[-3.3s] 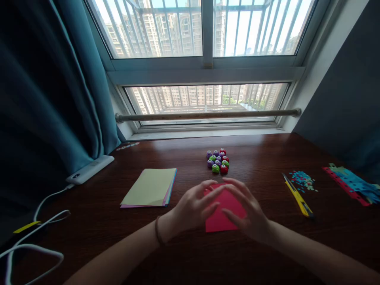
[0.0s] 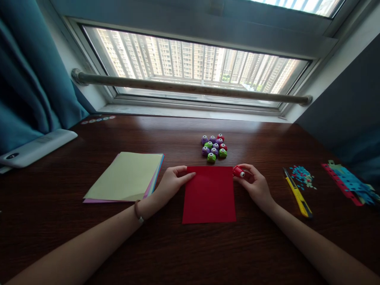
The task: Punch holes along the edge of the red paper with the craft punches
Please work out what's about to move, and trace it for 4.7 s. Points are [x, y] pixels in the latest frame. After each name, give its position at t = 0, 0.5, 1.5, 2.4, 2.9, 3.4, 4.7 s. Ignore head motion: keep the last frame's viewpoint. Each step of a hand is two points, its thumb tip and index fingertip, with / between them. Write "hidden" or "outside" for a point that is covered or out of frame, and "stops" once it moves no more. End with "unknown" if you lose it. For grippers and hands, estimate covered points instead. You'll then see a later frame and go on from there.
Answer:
red paper sheet: [210, 193] [209, 194] [206, 194] [211, 199] [210, 201] [211, 205] [212, 210]
red craft punch: [239, 172] [239, 172] [234, 174] [233, 175] [232, 175] [230, 178] [229, 180]
left hand: [198, 174]/[196, 176] [197, 174]/[196, 176] [195, 172]/[195, 173] [200, 179]/[198, 181] [199, 180]/[195, 183] [198, 182]/[192, 188] [200, 190]/[199, 178]
right hand: [235, 178]/[238, 168] [235, 179]/[238, 168] [234, 180]/[236, 168] [234, 181]/[234, 170] [233, 182]/[232, 172] [231, 183]/[229, 175] [231, 185]/[227, 177]

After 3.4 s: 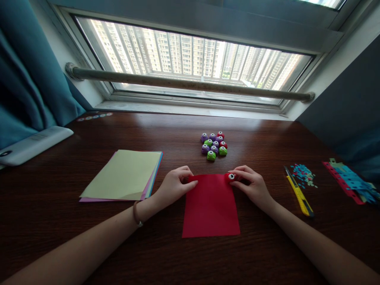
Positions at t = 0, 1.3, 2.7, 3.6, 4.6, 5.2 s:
red paper sheet: [211, 204] [211, 209] [213, 215] [213, 215] [213, 212] [213, 223]
red craft punch: [230, 177] [229, 180] hidden hidden [239, 171] [256, 156]
left hand: [197, 181]/[191, 187] [199, 188]/[199, 177] [228, 190]/[237, 176] [229, 190]/[239, 176] [207, 203]/[211, 183] [206, 210]/[217, 190]
right hand: [231, 182]/[229, 173] [231, 184]/[227, 176] [236, 188]/[234, 188] [237, 188]/[232, 187] [238, 175]/[235, 168] [255, 159]/[253, 152]

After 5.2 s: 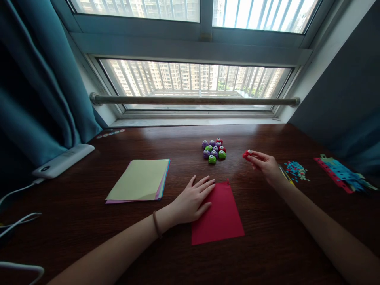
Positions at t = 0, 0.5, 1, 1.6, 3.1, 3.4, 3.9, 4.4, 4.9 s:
red craft punch: [247, 154] [263, 147] stops
right hand: [248, 158]/[247, 152] [262, 149]/[264, 145] [260, 147]/[267, 140] [226, 180]/[226, 178] [309, 151]/[306, 148] [281, 150]/[280, 150] [226, 160]/[221, 148] [225, 162]/[222, 148] [225, 163]/[219, 156]

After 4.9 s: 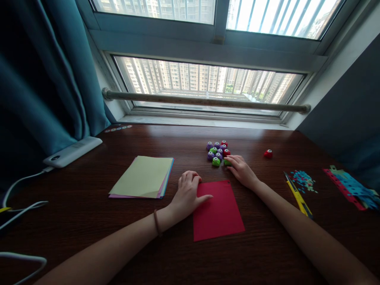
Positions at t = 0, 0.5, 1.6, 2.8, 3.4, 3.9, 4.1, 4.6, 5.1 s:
red paper sheet: [217, 210] [215, 210] [212, 199] [211, 201] [213, 202] [214, 204] [213, 203] [214, 205] [214, 207]
green craft punch: [227, 162] [234, 162] [236, 180] [234, 183] [234, 182] [234, 183] stops
left hand: [211, 195]/[202, 183] [209, 197]/[201, 186] [203, 180]/[199, 170] [204, 179]/[200, 176] [206, 182]/[202, 181] stops
right hand: [229, 167]/[224, 159] [236, 165]/[233, 158] [235, 185]/[236, 177] [235, 188]/[232, 179] [235, 188]/[234, 177] [235, 189]/[233, 178] stops

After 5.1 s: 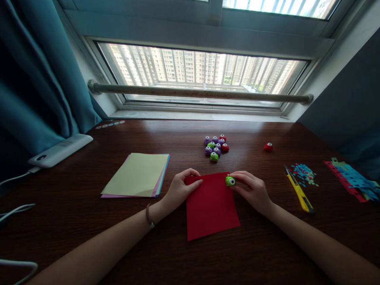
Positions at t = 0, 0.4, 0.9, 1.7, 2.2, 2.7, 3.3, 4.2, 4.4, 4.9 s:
left hand: [202, 180]/[199, 180] [202, 181]/[200, 180] [203, 183]/[202, 183] [202, 186]/[202, 184] [202, 187]/[202, 172] [202, 186]/[202, 172] [205, 189]/[207, 176] [214, 245]/[219, 231] [214, 244]/[219, 229] [216, 240]/[216, 224]
right hand: [233, 186]/[231, 177] [233, 186]/[230, 177] [231, 189]/[227, 181] [229, 191]/[227, 183] [229, 190]/[227, 183] [228, 192]/[228, 184] [227, 210]/[223, 194] [218, 260]/[214, 245] [219, 257]/[214, 244] [219, 241]/[215, 236]

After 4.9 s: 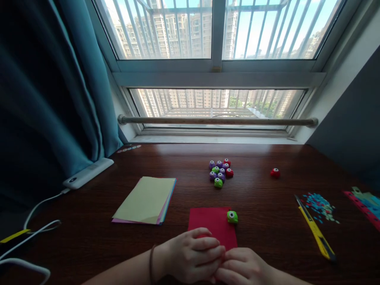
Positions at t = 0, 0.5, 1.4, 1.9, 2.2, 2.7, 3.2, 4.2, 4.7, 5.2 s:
left hand: [217, 284]/[219, 263] [220, 270]/[223, 259] [224, 270]/[227, 262] [222, 266]/[224, 259] [219, 261]/[223, 256] [218, 257]/[226, 247] [225, 236]/[231, 209] [234, 231]/[241, 213] [234, 233]/[241, 214] [232, 231]/[239, 209]
right hand: outside/[216, 279] [229, 282]/[220, 276] [233, 280]/[225, 276] [231, 275]/[220, 268] [230, 270]/[218, 265] [232, 263]/[220, 259] [232, 207]/[232, 193] [236, 210]/[231, 194] [237, 211]/[232, 196] [231, 209]/[233, 195]

